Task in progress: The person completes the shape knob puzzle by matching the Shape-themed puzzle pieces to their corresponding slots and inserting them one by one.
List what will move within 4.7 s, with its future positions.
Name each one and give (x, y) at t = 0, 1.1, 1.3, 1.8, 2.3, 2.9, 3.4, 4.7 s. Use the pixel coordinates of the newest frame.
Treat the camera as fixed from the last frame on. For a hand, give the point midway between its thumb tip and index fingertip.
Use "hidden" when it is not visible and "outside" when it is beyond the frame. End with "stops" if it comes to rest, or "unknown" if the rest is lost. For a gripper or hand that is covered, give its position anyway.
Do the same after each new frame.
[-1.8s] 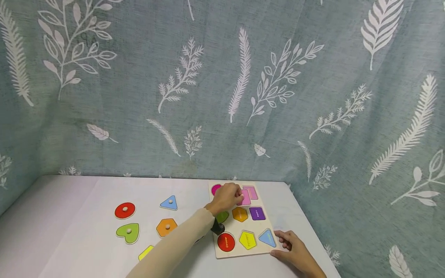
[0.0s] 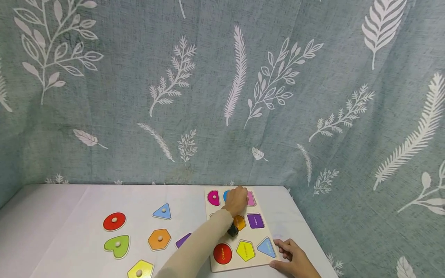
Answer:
left hand: (240, 198) (242, 197) (242, 196) (239, 194) (220, 201) (180, 219) (143, 235) (114, 244)

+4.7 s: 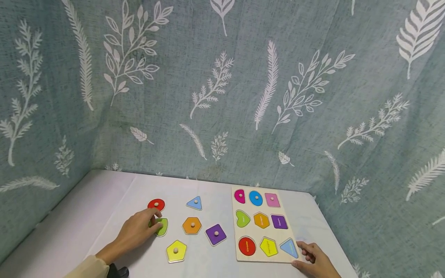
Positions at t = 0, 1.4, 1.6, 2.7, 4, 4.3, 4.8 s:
green heart puzzle piece: (160, 226) (169, 216) (177, 213) (209, 214) (233, 216) (235, 216) (240, 215)
left hand: (157, 221) (163, 213) (171, 211) (203, 212) (225, 213) (228, 213) (232, 212)

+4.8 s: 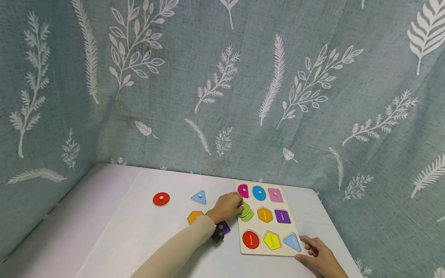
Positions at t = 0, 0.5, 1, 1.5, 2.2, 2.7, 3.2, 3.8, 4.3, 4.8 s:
left hand: (236, 207) (240, 210) (240, 212) (234, 209) (210, 209) (194, 220) (188, 225) (189, 221) (193, 219) (194, 217)

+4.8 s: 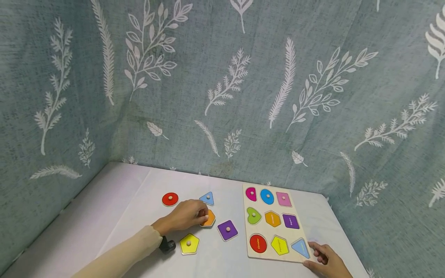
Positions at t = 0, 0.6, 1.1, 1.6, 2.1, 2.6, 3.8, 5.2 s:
orange hexagon puzzle piece: (207, 219) (214, 215) (225, 212) (236, 214) (247, 216) (256, 217) (272, 219) (274, 218)
left hand: (202, 218) (208, 215) (220, 212) (230, 213) (241, 215) (251, 217) (265, 218) (264, 217)

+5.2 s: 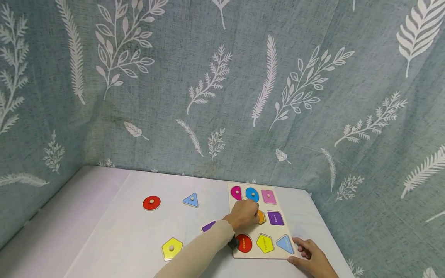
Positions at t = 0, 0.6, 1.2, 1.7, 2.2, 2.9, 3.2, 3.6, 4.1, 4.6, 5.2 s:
purple square puzzle piece: (209, 226) (209, 226) (209, 226) (209, 226) (209, 226) (209, 226) (209, 226) (209, 226) (211, 234) (212, 235) (222, 229)
left hand: (249, 216) (251, 215) (246, 212) (227, 209) (210, 223) (204, 228) (204, 229) (204, 231) (207, 231) (208, 231) (217, 226)

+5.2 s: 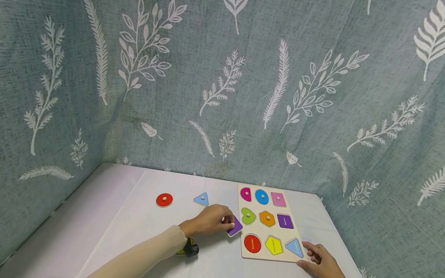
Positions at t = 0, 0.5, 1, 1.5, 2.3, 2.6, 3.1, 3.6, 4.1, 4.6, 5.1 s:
purple square puzzle piece: (233, 225) (243, 223) (253, 223) (263, 223) (275, 221) (279, 221) (284, 218) stops
left hand: (227, 225) (237, 223) (247, 222) (256, 222) (268, 219) (274, 219) (278, 216) (280, 216) (281, 216) (279, 216) (274, 213)

